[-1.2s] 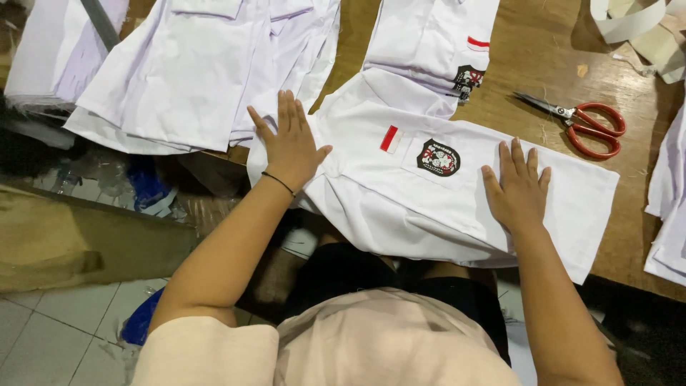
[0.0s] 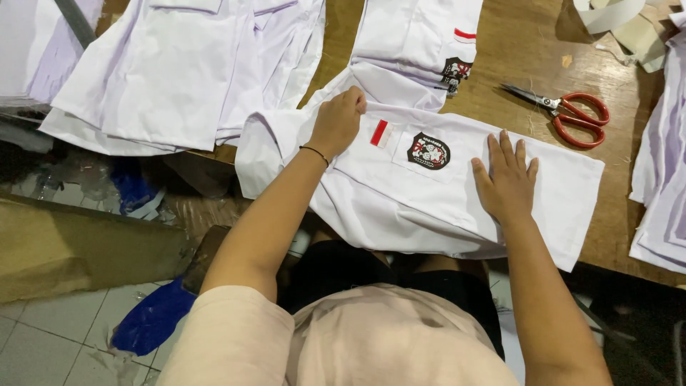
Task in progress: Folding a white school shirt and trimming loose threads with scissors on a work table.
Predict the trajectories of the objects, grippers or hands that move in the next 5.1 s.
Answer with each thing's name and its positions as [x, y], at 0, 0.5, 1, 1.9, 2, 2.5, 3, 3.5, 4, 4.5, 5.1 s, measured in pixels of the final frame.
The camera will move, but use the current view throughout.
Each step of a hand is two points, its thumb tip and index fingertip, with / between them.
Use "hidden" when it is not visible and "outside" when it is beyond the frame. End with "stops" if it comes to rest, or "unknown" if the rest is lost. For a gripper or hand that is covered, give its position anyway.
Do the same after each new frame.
white school shirt with crest and flag patch: [416, 178] [416, 177] [415, 173] [416, 173] [420, 171] [419, 174] [418, 176] [468, 166] [441, 177] [447, 175] [438, 175]
left hand: [358, 104]/[358, 110] [439, 100]/[432, 113] [474, 133]/[494, 86] [440, 161]/[440, 131] [444, 164]/[455, 138] [403, 161]/[396, 130] [355, 100]/[336, 75] [367, 56]/[361, 63] [368, 147]/[372, 108] [334, 191]/[360, 156] [285, 159]/[339, 151]
right hand: [475, 159]/[491, 139] [475, 159]/[491, 139] [479, 160]/[492, 139] [506, 142]/[527, 123] [470, 156]/[482, 134] [552, 193]/[569, 177] [590, 190]/[605, 183] [683, 160]/[680, 169] [616, 174]/[625, 183] [590, 225]/[608, 197] [601, 244]/[629, 211]

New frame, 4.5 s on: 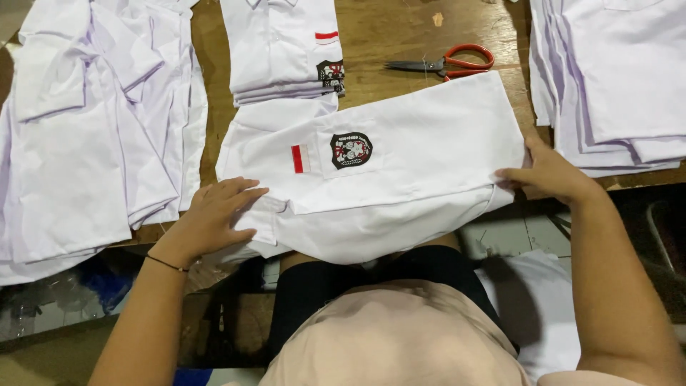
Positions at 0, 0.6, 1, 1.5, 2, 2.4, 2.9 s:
white school shirt with crest and flag patch: [352, 178] [346, 180] [345, 180] stops
left hand: [254, 234]/[265, 192] [197, 221]/[246, 193] [203, 231]/[242, 197] [217, 172]/[210, 184] [211, 164]/[194, 179] [231, 187]/[210, 154] [234, 252]/[254, 221]
right hand: [495, 174]/[506, 140] [517, 185]/[530, 145] [534, 172]/[529, 157] [503, 167]/[520, 171] [513, 162]/[529, 168] [506, 165]/[521, 163] [508, 162]/[517, 159]

